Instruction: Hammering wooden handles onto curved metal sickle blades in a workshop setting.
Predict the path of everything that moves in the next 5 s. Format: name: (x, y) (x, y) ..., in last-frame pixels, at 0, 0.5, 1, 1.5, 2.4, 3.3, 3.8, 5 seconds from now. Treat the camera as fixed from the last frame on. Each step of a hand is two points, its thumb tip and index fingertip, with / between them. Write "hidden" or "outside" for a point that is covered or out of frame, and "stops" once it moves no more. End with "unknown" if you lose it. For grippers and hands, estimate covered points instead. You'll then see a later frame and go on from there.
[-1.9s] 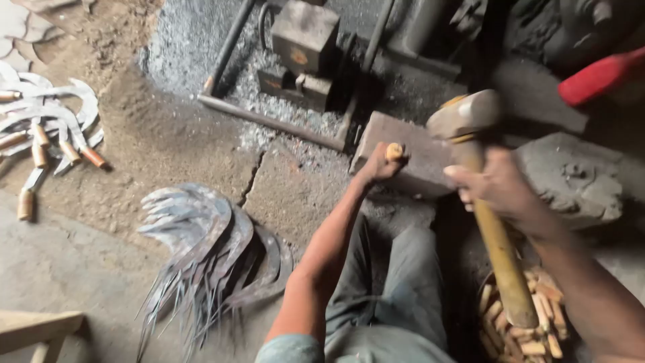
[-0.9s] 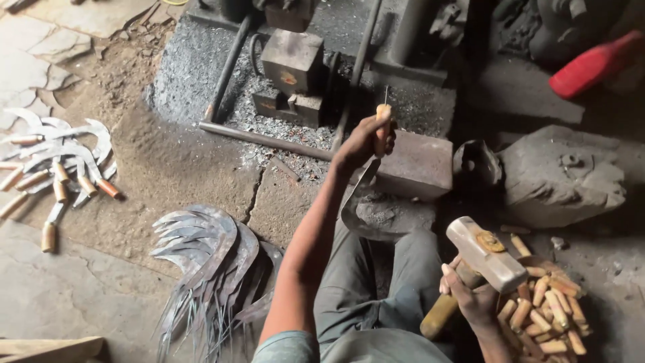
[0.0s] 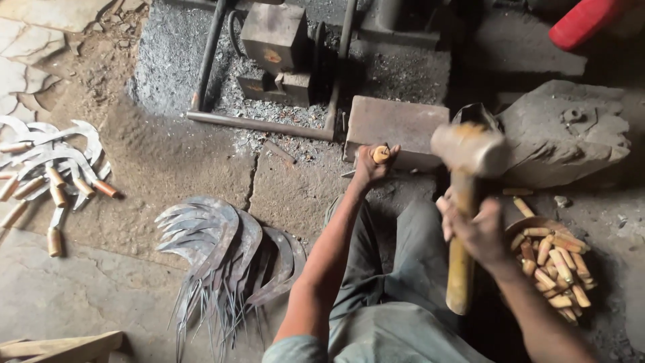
hammer with wooden shaft: (465, 207) (434, 205) (479, 259) (489, 271) (493, 125) (460, 181) (601, 206) (491, 189)
sickle with wooden handle: (379, 157) (375, 159) (382, 149) (391, 189) (389, 218) (389, 218) (389, 218) (393, 202)
small metal chisel: (279, 152) (279, 152) (279, 152) (279, 152) (267, 155) (379, 131) (393, 133) (258, 167)
left hand: (399, 148)/(385, 159) (397, 159)/(393, 154) (402, 118)/(406, 115) (395, 131)/(394, 143) (277, 155)/(269, 164) (381, 137)/(381, 127) (395, 138)/(395, 132) (396, 153)/(391, 167)
right hand: (444, 206)/(444, 203) (409, 201)/(420, 208) (453, 253)/(462, 251) (459, 270)/(471, 262) (435, 142)/(442, 146) (439, 194)/(445, 198) (643, 199)/(641, 217) (496, 204)/(468, 211)

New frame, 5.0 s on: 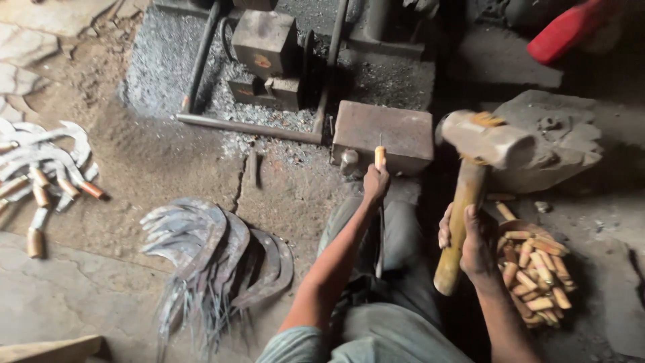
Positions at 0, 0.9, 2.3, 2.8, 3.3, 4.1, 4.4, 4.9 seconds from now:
hammer with wooden shaft: (468, 194) (398, 186) (398, 182) (431, 200) (510, 136) (426, 217) (455, 209) (536, 97)
sickle with wooden handle: (381, 207) (365, 224) (369, 224) (362, 167) (367, 162) (349, 157) (346, 152) (363, 210)
left hand: (384, 159)/(380, 172) (370, 184)/(367, 191) (379, 181)/(373, 189) (381, 158)/(374, 173) (381, 161)/(374, 164) (366, 160)/(364, 159) (355, 144)/(341, 137) (371, 161)/(376, 181)
right hand: (472, 207)/(447, 214) (389, 181)/(396, 199) (386, 176)/(396, 194) (413, 198)/(417, 206) (458, 149)/(473, 153) (399, 219)/(410, 216) (431, 216)/(438, 214) (501, 81)/(517, 78)

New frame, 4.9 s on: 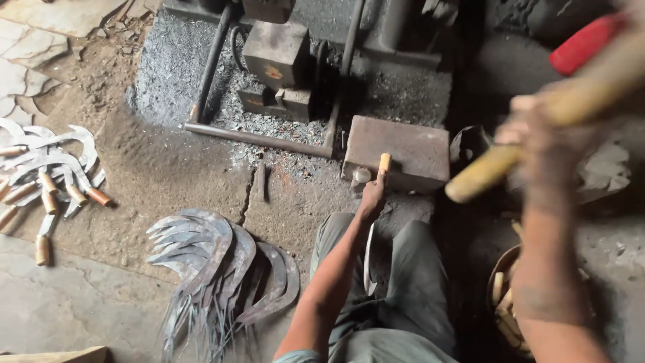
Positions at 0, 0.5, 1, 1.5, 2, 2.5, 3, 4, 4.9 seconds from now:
hammer with wooden shaft: (564, 116) (438, 176) (427, 206) (433, 218) (431, 219) (435, 218) (542, 143) (448, 191) (502, 134)
sickle with wooden handle: (372, 220) (371, 225) (365, 235) (345, 219) (398, 164) (404, 180) (410, 176) (410, 166) (428, 199)
left hand: (382, 171)/(386, 191) (381, 171)/(385, 192) (383, 178)/(381, 198) (373, 166)/(367, 167) (353, 196)/(352, 189) (387, 214)/(388, 218) (394, 203)/(400, 223) (393, 183)/(397, 202) (401, 230)/(402, 255)
right hand: (528, 99)/(545, 96) (418, 179)/(423, 186) (413, 203)/(418, 207) (422, 213)/(425, 219) (419, 215)/(428, 219) (421, 215)/(431, 219) (492, 147)/(500, 153) (430, 196)/(438, 197) (455, 159)/(462, 162)

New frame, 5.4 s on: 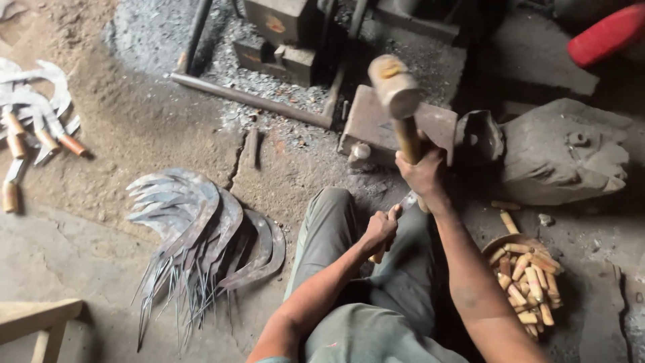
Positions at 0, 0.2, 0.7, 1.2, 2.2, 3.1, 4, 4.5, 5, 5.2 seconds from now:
hammer with wooden shaft: (407, 136) (402, 163) (428, 169) (407, 177) (417, 215) (434, 204) (458, 182) (454, 173) (539, 119) (436, 161)
sickle with wooden handle: (410, 199) (420, 169) (378, 159) (274, 138) hidden hidden hidden hidden hidden hidden
curved sickle blade: hidden hidden hidden hidden (192, 199) (340, 140) (400, 156) (407, 152) (427, 165) (417, 162)
left hand: (396, 207)/(394, 232) (396, 206)/(395, 228) (374, 197)/(368, 217) (294, 185)/(287, 191) (188, 242)/(171, 239) (336, 197)/(331, 191) (391, 178)/(392, 192) (394, 183)/(394, 200) (407, 198)/(401, 215) (405, 201)/(397, 218)
right hand: (399, 155)/(407, 150) (397, 171)/(404, 175) (412, 171)/(417, 172) (393, 194)/(400, 198) (411, 187)/(414, 195) (421, 190)/(422, 193) (431, 178)/(433, 186) (449, 163)/(449, 170) (468, 143)/(474, 147) (414, 171)/(422, 171)

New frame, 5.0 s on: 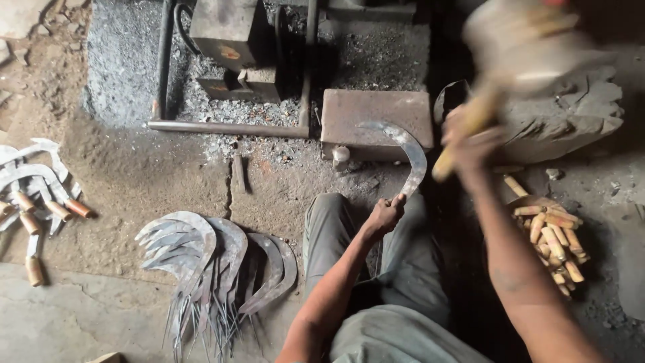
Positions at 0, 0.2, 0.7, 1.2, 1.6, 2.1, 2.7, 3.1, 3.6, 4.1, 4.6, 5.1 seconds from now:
hammer with wooden shaft: (486, 101) (414, 156) (426, 165) (421, 168) (421, 168) (406, 174) (447, 124) (392, 134) (411, 130) (424, 167) (430, 158) (430, 158)
curved sickle blade: (416, 156) (406, 156) (345, 139) (368, 148) (357, 157) (334, 149) (331, 158) (328, 161) (327, 169) (312, 191) (266, 180) (301, 180)
left hand: (404, 194)/(402, 212) (402, 197)/(398, 216) (353, 179)/(361, 196) (382, 185)/(385, 178) (348, 172)/(348, 164) (327, 170)/(340, 175) (316, 188)/(315, 183) (309, 192)/(308, 193) (298, 204)/(299, 202) (282, 221)/(285, 215) (261, 232)/(266, 223) (281, 224)/(285, 222)
right hand: (443, 130)/(450, 132) (405, 165)/(414, 163) (412, 168)/(418, 167) (373, 161)/(373, 164) (405, 150)/(396, 146) (399, 163)/(395, 162) (427, 136)/(433, 142) (386, 144)/(393, 145) (398, 139)/(407, 132) (404, 161)/(411, 166) (494, 229)/(497, 233) (510, 234)/(516, 233)

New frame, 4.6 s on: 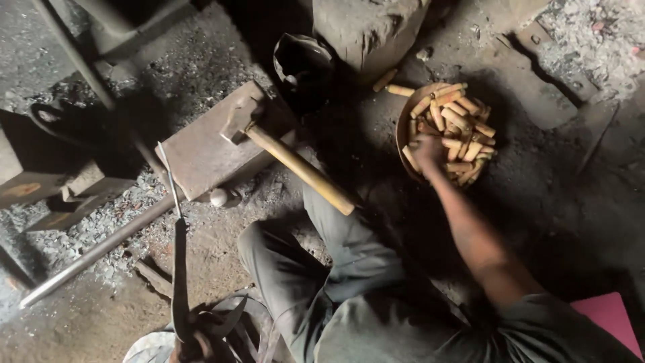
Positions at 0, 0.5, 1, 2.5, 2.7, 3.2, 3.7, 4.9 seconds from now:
hammer with wooden shaft: (287, 156) (287, 156) (287, 156) (287, 156) (287, 156) (287, 156) (299, 171) (109, 271)
curved sickle blade: (179, 267) (205, 249) (300, 227) (312, 219) (294, 208) (234, 195) hidden (233, 192)
short wooden handle: hidden hidden (429, 78) (333, 127) (314, 148) (233, 175) (225, 178) (244, 158)
left hand: (211, 316)/(212, 303) (216, 306)/(222, 296) (276, 288)/(270, 282) (310, 260)/(318, 261) (290, 241)/(295, 245) (211, 207)/(182, 196) (245, 162)/(239, 181) (255, 146)/(255, 157)
right hand: (409, 143)/(413, 144) (424, 137)/(429, 131) (447, 20)/(443, 40) (326, 56)/(339, 84) (298, 82)/(319, 103) (235, 189)/(227, 182) (283, 133)/(278, 142) (151, 210)/(70, 138)

